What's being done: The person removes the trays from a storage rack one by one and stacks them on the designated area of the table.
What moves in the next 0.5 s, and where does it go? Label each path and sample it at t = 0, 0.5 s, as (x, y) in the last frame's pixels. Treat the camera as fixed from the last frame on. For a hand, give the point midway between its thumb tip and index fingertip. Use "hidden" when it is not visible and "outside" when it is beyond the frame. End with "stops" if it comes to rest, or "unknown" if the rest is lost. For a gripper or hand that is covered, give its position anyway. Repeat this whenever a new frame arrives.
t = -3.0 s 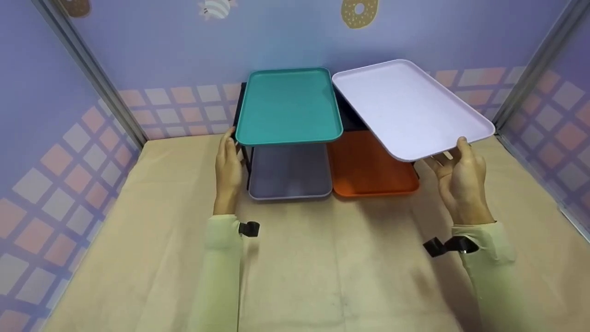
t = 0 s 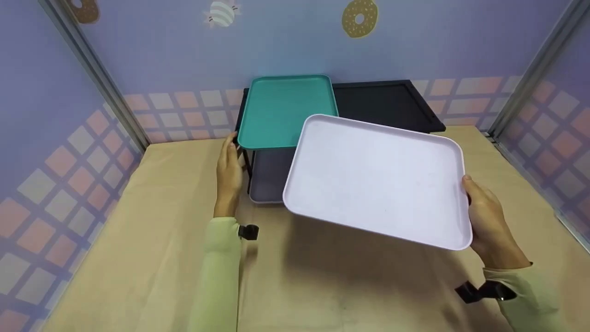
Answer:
pale lavender tray: (380, 178) (374, 190)
right hand: (454, 174) (444, 181)

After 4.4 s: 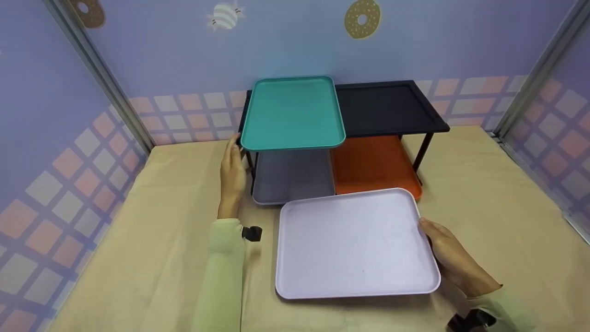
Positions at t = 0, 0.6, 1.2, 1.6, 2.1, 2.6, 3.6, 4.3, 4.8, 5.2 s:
right hand: (410, 217) (411, 215) (411, 218) (411, 220) (411, 224) (410, 226) (410, 230) (412, 233) (410, 230) (414, 197)

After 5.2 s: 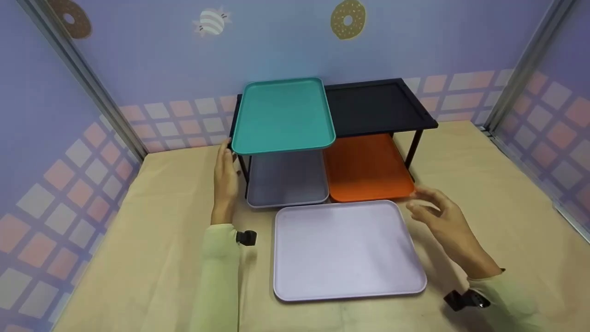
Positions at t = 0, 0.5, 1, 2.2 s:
right hand: (406, 194) (364, 162) (324, 148) (295, 141)

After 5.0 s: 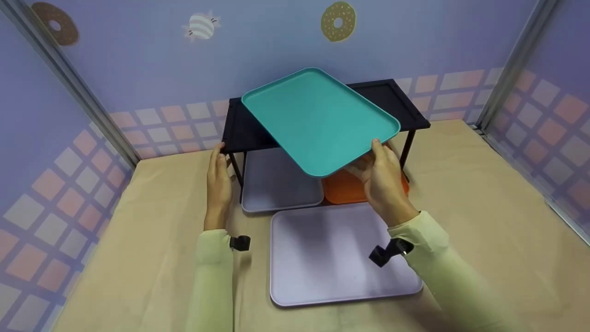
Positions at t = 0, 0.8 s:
teal tray: (316, 118) (345, 130)
right hand: (364, 132) (400, 141)

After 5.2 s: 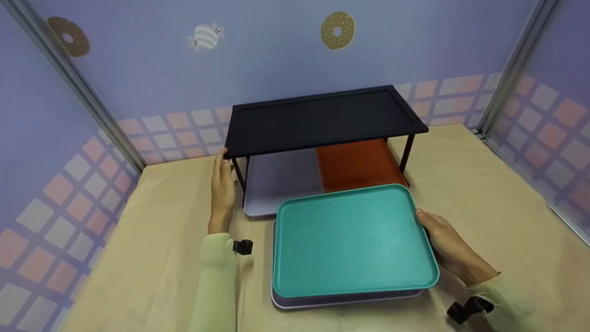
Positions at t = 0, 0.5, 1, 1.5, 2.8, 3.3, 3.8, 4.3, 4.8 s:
teal tray: (350, 240) (349, 246) (348, 248) (347, 250) stops
right hand: (406, 210) (401, 211) (402, 211) (401, 217) (400, 227) stops

